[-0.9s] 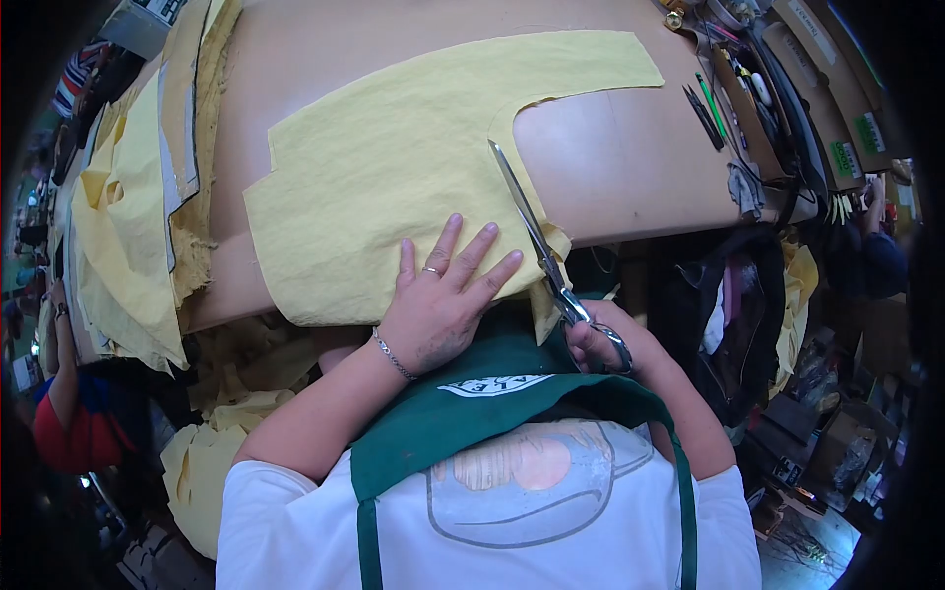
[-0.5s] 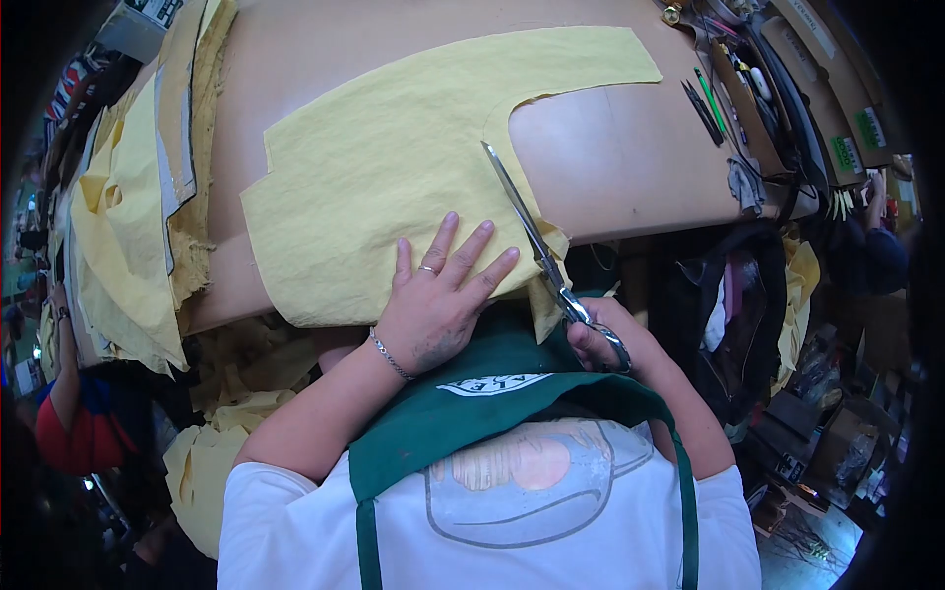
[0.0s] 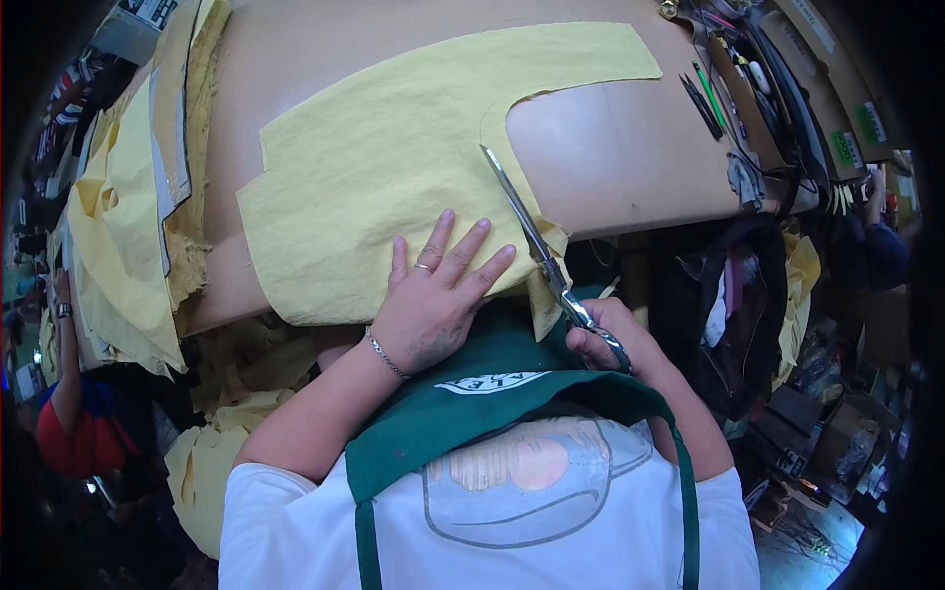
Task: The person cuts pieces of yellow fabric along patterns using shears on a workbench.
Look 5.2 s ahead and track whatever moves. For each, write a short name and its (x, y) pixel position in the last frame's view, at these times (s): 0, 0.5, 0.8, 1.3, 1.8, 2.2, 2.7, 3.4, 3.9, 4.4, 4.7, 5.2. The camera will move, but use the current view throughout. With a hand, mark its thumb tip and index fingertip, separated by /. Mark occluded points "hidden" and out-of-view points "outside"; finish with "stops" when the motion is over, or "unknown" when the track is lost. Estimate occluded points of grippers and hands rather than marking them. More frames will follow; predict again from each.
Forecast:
yellow fabric piece: (416, 165) (417, 168) (417, 169) (425, 190) (425, 188) (425, 190) (425, 193) (444, 200) (452, 206) (452, 211) (460, 217) (473, 218)
large metal shears: (548, 267) (550, 268) (549, 270) (553, 266) (554, 267) (553, 263) (553, 266) (564, 282) (568, 287) (572, 288) (576, 300) (585, 301)
right hand: (567, 343)/(573, 343) (558, 345)/(573, 346) (559, 347)/(572, 347) (576, 332)/(572, 340) (577, 337)/(580, 341) (580, 330)/(578, 335) (581, 334)/(582, 340) (565, 347)/(576, 348) (563, 349)/(576, 350) (567, 352)/(580, 351) (587, 338)/(571, 338) (584, 339)/(570, 334)

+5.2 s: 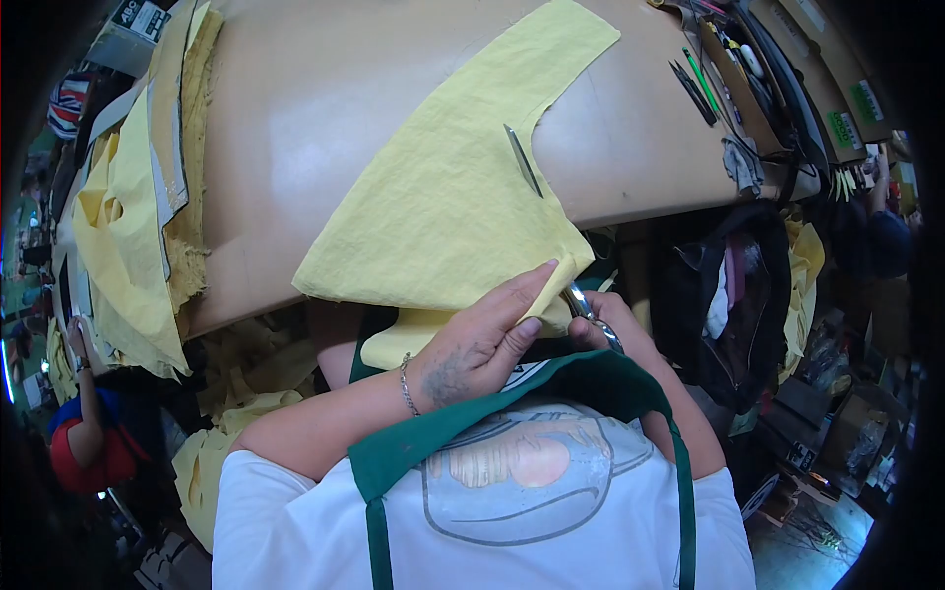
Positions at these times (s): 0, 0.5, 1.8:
yellow fabric piece: (453, 211) (486, 216) (490, 166)
large metal shears: (574, 292) (586, 298) (573, 252)
left hand: (538, 325)/(557, 272) (550, 328)/(572, 278) (485, 253)/(513, 221)
right hand: (572, 331)/(563, 328) (579, 335)/(574, 333) (590, 324)/(587, 330)

